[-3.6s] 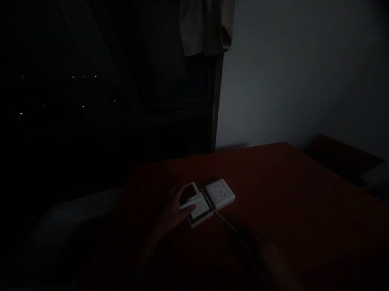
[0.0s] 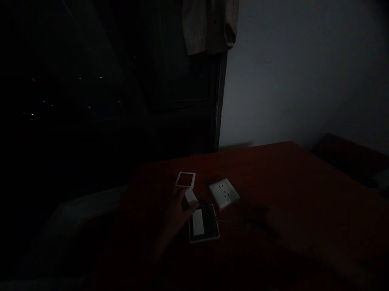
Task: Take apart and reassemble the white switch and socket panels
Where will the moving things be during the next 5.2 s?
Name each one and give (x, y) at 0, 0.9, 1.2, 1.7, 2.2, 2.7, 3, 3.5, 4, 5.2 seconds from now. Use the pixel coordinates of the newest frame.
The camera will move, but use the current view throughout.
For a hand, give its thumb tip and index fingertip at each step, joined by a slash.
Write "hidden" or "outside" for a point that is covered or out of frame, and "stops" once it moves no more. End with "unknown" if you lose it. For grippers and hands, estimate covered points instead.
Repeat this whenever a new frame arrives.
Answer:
green-handled screwdriver: (248, 221) (242, 221) (237, 222) (238, 233) (237, 241) (240, 240) (244, 235) (243, 206) (234, 197) (228, 199)
white switch rocker: (191, 197) (192, 182) stops
white switch rocker: (198, 222) (198, 221) (198, 221) (198, 222) (198, 221) (182, 181) stops
left hand: (196, 202)/(192, 189) (199, 224)/(198, 202) (199, 235)/(200, 209) (199, 234)/(200, 209) (198, 233)/(199, 208) (184, 187)/(184, 173) (187, 194)/(187, 181) (207, 236)/(201, 205) (203, 227)/(201, 205) (201, 220)/(201, 205)
right hand: (251, 225)/(246, 230) (247, 225)/(239, 228) (244, 227)/(236, 228) (245, 241)/(231, 238) (239, 245)/(227, 242) (242, 240)/(232, 234) (246, 236)/(237, 225) (257, 212)/(245, 201) (235, 192)/(235, 188) (226, 193)/(226, 186)

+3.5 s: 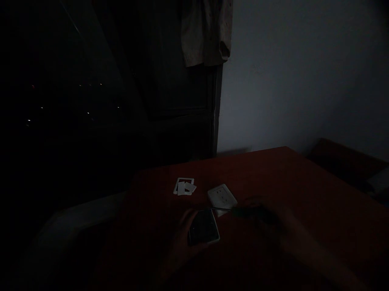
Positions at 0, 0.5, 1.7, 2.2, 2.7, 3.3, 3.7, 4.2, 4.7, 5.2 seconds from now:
green-handled screwdriver: (241, 211) (231, 202) (226, 205) (225, 204) (222, 201) stops
left hand: (206, 244)/(199, 211) (201, 234)/(199, 211) (199, 227)/(200, 211) (200, 227)/(200, 211) (203, 231)/(201, 211) (214, 242)/(205, 209) (213, 243)/(205, 209) (213, 239)/(205, 209) stops
right hand: (254, 218)/(242, 206) (232, 198)/(232, 193) (223, 199)/(224, 192) (219, 197)/(223, 194) (214, 197)/(221, 195) (211, 195)/(215, 187) (213, 201)/(209, 188) (216, 196)/(214, 185) (215, 197)/(215, 187) (215, 195)/(217, 188)

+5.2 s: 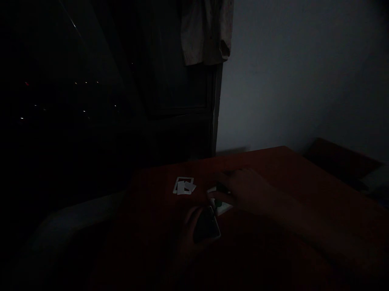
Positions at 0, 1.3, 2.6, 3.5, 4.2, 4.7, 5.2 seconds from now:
green-handled screwdriver: (219, 200) (220, 201) (219, 201) (222, 201) (250, 200) (261, 213) (257, 216)
dark switch mechanism plate: (205, 225) (206, 224) (206, 224) (206, 224) (216, 226) stops
white switch back box: (206, 227) (207, 227) (207, 227) (206, 227) (218, 229) stops
left hand: (213, 238)/(204, 208) (213, 236)/(204, 208) (212, 237)/(203, 209) (212, 237)/(204, 208) (206, 229)/(209, 210) (209, 219)/(212, 220) (210, 217)/(213, 220)
right hand: (215, 194)/(217, 187) (222, 198)/(217, 189) (222, 209)/(210, 189) (225, 207)/(213, 188) (263, 201)/(254, 193) (274, 213)/(266, 206) (271, 214)/(263, 208)

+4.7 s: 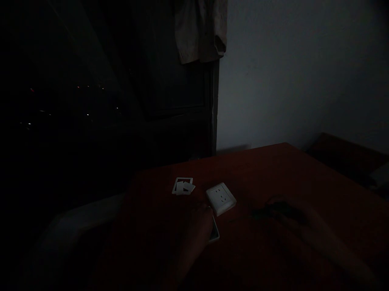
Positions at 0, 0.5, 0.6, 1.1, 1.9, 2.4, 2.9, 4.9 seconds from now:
green-handled screwdriver: (261, 213) (258, 217) (258, 216) (259, 215) (231, 207) (213, 206) (204, 205) (189, 202)
dark switch mechanism plate: (213, 231) (213, 231) (213, 231) (213, 231) (213, 231) (197, 229) (198, 229) hidden
white switch back box: (216, 234) (216, 234) (216, 234) (216, 234) (216, 234) (197, 232) (197, 231) hidden
left hand: (209, 219)/(212, 220) (210, 218)/(213, 221) (211, 218)/(213, 221) (178, 208)/(180, 209) (173, 218)/(175, 212) (199, 243)/(193, 212) (201, 244)/(192, 211) unknown
right hand: (275, 213)/(267, 206) (272, 214)/(263, 208) (272, 214)/(263, 208) (273, 215)/(265, 209) (240, 205)/(233, 197) (217, 208)/(209, 198) (203, 206)/(203, 198) (182, 209)/(180, 190)

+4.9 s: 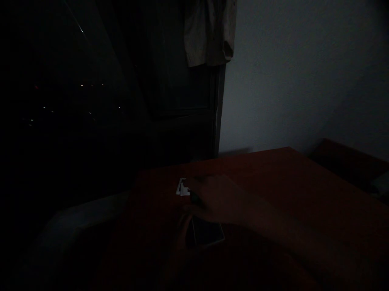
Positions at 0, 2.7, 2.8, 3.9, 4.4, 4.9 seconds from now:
green-handled screwdriver: (196, 202) (200, 203) (200, 203) (201, 204) (214, 203) (254, 212)
right hand: (190, 208)/(187, 189) (195, 199)/(195, 187) (197, 199)/(195, 188) (200, 212)/(190, 189) (226, 206)/(211, 202) (268, 210)/(262, 203)

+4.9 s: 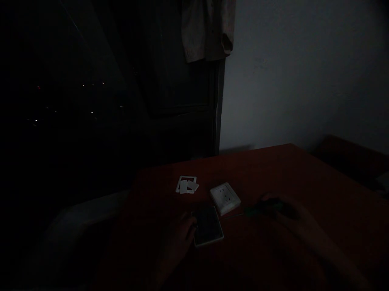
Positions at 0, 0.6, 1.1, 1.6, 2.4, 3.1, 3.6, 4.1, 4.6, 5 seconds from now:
green-handled screwdriver: (254, 210) (256, 221) (256, 221) (255, 221) (242, 211) (235, 216) (230, 219) stops
dark switch mechanism plate: (207, 225) (207, 225) (207, 225) (207, 225) (207, 225) (207, 225) (206, 226) (209, 231) (212, 235) (193, 215)
left hand: (192, 228)/(199, 227) (194, 226)/(197, 229) (191, 225)/(195, 228) (173, 204)/(176, 204) (171, 198)/(174, 195) (166, 217)/(172, 215) (209, 246)/(205, 213) (210, 256)/(209, 219) (214, 255)/(213, 216) (193, 228)/(192, 200)
right hand: (268, 208)/(263, 201) (274, 219)/(266, 211) (271, 219)/(265, 211) (271, 218)/(265, 211) (258, 216)/(252, 211) (247, 221)/(236, 212) (235, 225)/(229, 217) stops

